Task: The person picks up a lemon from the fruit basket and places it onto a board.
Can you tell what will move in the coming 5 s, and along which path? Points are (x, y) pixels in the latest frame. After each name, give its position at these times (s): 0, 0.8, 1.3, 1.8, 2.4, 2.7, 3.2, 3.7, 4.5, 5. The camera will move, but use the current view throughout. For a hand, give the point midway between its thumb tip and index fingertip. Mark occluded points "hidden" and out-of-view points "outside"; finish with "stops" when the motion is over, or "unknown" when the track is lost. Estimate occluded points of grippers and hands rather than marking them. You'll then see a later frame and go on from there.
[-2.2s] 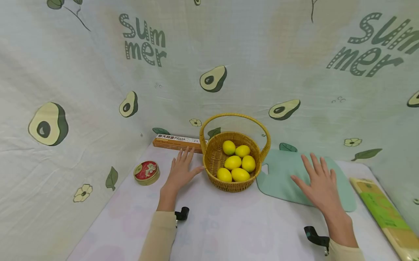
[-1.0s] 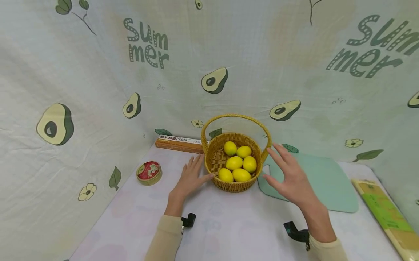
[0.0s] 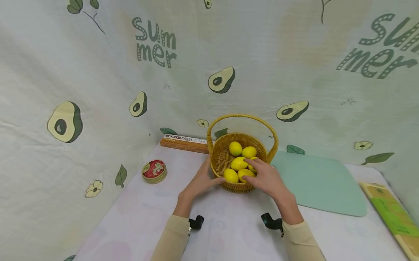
yellow lemon: (245, 175) (243, 175) (242, 175) (243, 173) (249, 167) (256, 167) (274, 172) (282, 175) (283, 164) (285, 158)
right hand: (245, 170) (242, 175) (241, 177) (242, 174) (247, 168) (255, 167) (274, 173) (283, 176) (287, 164) (288, 158)

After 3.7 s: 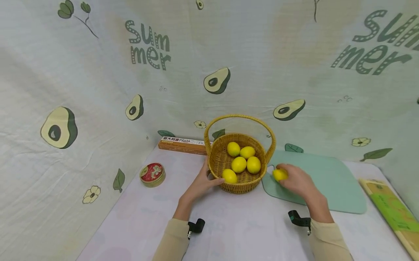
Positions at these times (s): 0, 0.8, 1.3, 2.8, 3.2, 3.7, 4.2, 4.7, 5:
yellow lemon: (280, 175) (282, 163) (283, 157) stops
right hand: (282, 176) (285, 163) (287, 157) (289, 153) (286, 153) (280, 157) (259, 165) (240, 170) (234, 173)

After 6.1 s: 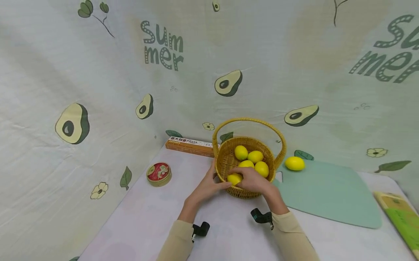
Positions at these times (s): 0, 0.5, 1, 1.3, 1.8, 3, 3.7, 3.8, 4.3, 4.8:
yellow lemon: (235, 178) (242, 175) (259, 176) (270, 177) (285, 181) (307, 183) (313, 176) (314, 175) (316, 170) (315, 167)
right hand: (234, 181) (241, 178) (258, 179) (269, 179) (287, 183) (310, 184) (321, 177) (322, 175) (324, 171) (323, 168)

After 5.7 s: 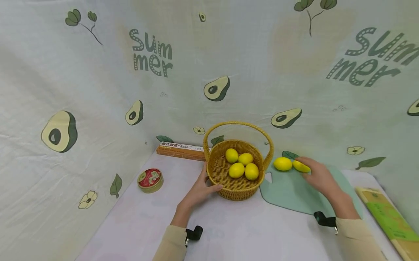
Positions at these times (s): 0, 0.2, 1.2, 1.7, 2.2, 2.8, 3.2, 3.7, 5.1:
yellow lemon: (251, 172) (251, 172) (251, 172) (249, 173) (248, 175) (243, 178) (241, 178) (243, 178) (273, 179)
right hand: (304, 168) (297, 169) (250, 177) (248, 172) (247, 175) (240, 180) (238, 181) (239, 180) (271, 179)

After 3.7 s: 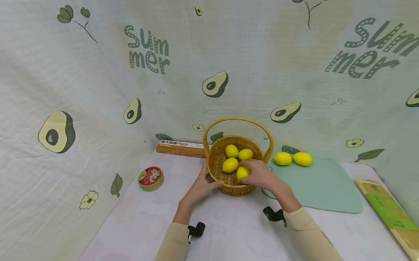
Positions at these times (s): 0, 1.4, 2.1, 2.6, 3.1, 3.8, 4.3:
yellow lemon: (244, 173) (274, 174) (284, 177) (285, 174) (286, 172) (284, 169) (284, 168)
right hand: (240, 176) (272, 174) (283, 177) (286, 174) (287, 171) (288, 168) (288, 166)

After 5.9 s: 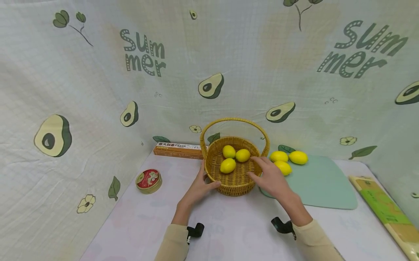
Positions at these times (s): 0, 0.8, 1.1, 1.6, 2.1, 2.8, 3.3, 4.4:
yellow lemon: (228, 166) (228, 166) (227, 166) (226, 168) (225, 169) (226, 170) (233, 169) (252, 174)
right hand: (252, 167) (230, 166) (227, 166) (225, 169) (223, 171) (224, 171) (231, 171) (248, 175)

